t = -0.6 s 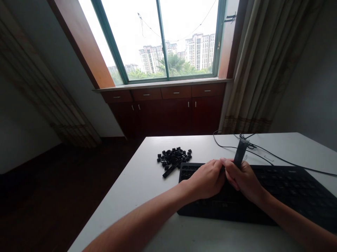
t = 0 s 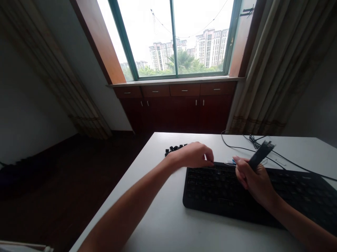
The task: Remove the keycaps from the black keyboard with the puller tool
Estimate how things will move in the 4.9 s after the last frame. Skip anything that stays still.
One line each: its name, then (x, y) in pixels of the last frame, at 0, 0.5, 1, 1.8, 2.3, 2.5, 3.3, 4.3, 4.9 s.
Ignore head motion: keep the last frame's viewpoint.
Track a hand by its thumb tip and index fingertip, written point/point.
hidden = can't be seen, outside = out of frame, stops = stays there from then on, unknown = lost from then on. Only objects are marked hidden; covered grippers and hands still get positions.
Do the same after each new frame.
dark keycap puller with wire loop: (252, 163) (248, 164) (244, 164) (243, 161) (244, 161) (246, 161) (237, 167) (243, 178) (247, 179)
left hand: (212, 164)/(212, 163) (200, 155)/(201, 156) (212, 157)/(214, 157) (226, 153)/(228, 154) (227, 164)/(228, 163) (227, 187)/(232, 180) (230, 201)/(239, 193) (248, 202)/(247, 172) (243, 202)/(242, 174)
right hand: (233, 157)/(245, 180) (230, 160)/(241, 182) (226, 161)/(235, 181) (228, 157)/(232, 173) (229, 159)/(240, 177) (231, 162)/(246, 182) (226, 173)/(237, 190) (225, 184)/(246, 205) (229, 176)/(237, 196)

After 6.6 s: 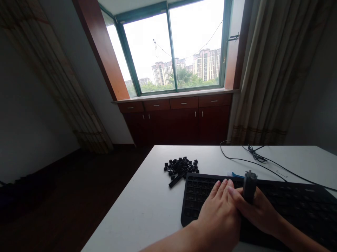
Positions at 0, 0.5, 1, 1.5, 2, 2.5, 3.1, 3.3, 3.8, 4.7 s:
dark keycap puller with wire loop: (249, 195) (247, 197) (241, 189) (240, 186) (242, 190) (247, 191) (241, 187) (238, 186) (243, 187) (247, 192)
left hand: (242, 221)/(241, 190) (245, 221)/(242, 189) (244, 226)/(238, 187) (247, 235)/(242, 190) (266, 211)/(255, 205) (273, 221)/(254, 204) (268, 241)/(248, 193) (266, 233)/(249, 195) (263, 238)/(249, 197) (269, 249)/(254, 199)
right hand: (228, 192)/(237, 211) (226, 191)/(235, 211) (225, 187)/(238, 211) (222, 184)/(238, 213) (225, 183)/(235, 204) (228, 185)/(237, 206) (224, 183)/(235, 204) (222, 186)/(238, 213) (226, 186)/(240, 205) (228, 188)/(241, 210)

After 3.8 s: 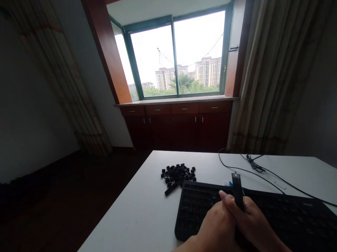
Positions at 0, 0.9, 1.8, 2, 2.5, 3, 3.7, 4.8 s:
dark keycap puller with wire loop: (239, 198) (243, 204) (248, 196) (247, 195) (240, 199) (245, 206) (241, 202) (237, 197)
left hand: outside/(246, 208) outside/(251, 211) outside/(247, 200) outside/(233, 199) outside/(237, 206) outside/(235, 208) (236, 232)/(237, 211) (236, 236)/(236, 210)
right hand: (222, 196)/(236, 217) (225, 198)/(237, 222) (226, 189)/(242, 220) (226, 188)/(242, 220) (222, 197)/(234, 219) (223, 205)/(227, 221) (220, 204)/(232, 226) (220, 198)/(234, 223)

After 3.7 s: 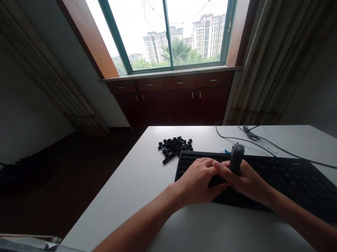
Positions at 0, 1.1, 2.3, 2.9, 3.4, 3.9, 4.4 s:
dark keycap puller with wire loop: (235, 165) (231, 161) (249, 158) (247, 159) stops
black keycap: hidden hidden (213, 165) hidden hidden (168, 141) hidden
left hand: (228, 188)/(230, 173) (228, 192)/(229, 173) (224, 185)/(220, 179) (212, 181)/(205, 176) (209, 176)/(208, 173) (173, 141)/(174, 139) (177, 147)/(181, 143)
right hand: (214, 168)/(225, 184) (215, 163)/(226, 183) (227, 151)/(227, 168) (224, 152)/(224, 166) (223, 154)/(224, 167) stops

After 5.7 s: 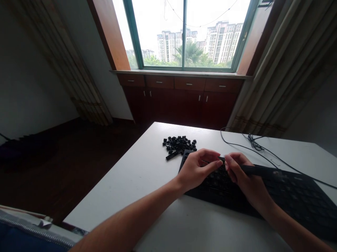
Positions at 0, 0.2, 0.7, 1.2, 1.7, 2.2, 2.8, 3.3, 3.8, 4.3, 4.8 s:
dark keycap puller with wire loop: (247, 169) (250, 170) (244, 165) (245, 164) (246, 165) (247, 165) (247, 165) (246, 165) (246, 166) (247, 166) (241, 172)
left hand: (224, 164)/(221, 157) (219, 158)/(217, 154) (218, 156)/(218, 154) (219, 157)/(218, 155) (219, 157)/(218, 155) (220, 158)/(218, 156) (219, 157)/(218, 154) (218, 156)/(219, 155) (217, 156)/(219, 154) (223, 165)/(226, 161) (214, 173)/(214, 162)
right hand: (226, 156)/(227, 162) (230, 154)/(227, 157) (236, 152)/(232, 165) (237, 151)/(226, 159) (239, 151)/(227, 166) (236, 152)/(229, 165) (241, 150)/(226, 163) (237, 152)/(229, 166) (234, 153)/(228, 166) (232, 152)/(226, 167) (223, 159)/(219, 164)

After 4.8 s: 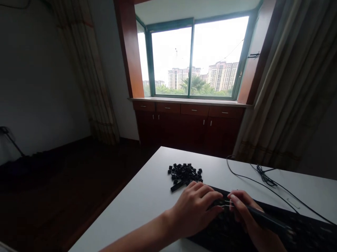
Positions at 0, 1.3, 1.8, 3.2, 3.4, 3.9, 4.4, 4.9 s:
dark keycap puller with wire loop: (254, 213) (248, 196) (246, 198) (240, 200) (243, 200) (242, 200) (242, 204) (230, 203)
left hand: (223, 211)/(223, 198) (230, 235)/(228, 223) (226, 229)/(228, 224) (230, 231)/(231, 227) (232, 234)/(232, 227) (229, 230)/(229, 227) (222, 228)/(233, 230) outside/(234, 201)
right hand: (233, 195)/(229, 199) (234, 180)/(240, 199) (230, 186)/(237, 201) (225, 190)/(232, 211) (226, 191)/(237, 214) (225, 194)/(232, 215) (227, 197)/(232, 217) (220, 196)/(221, 212)

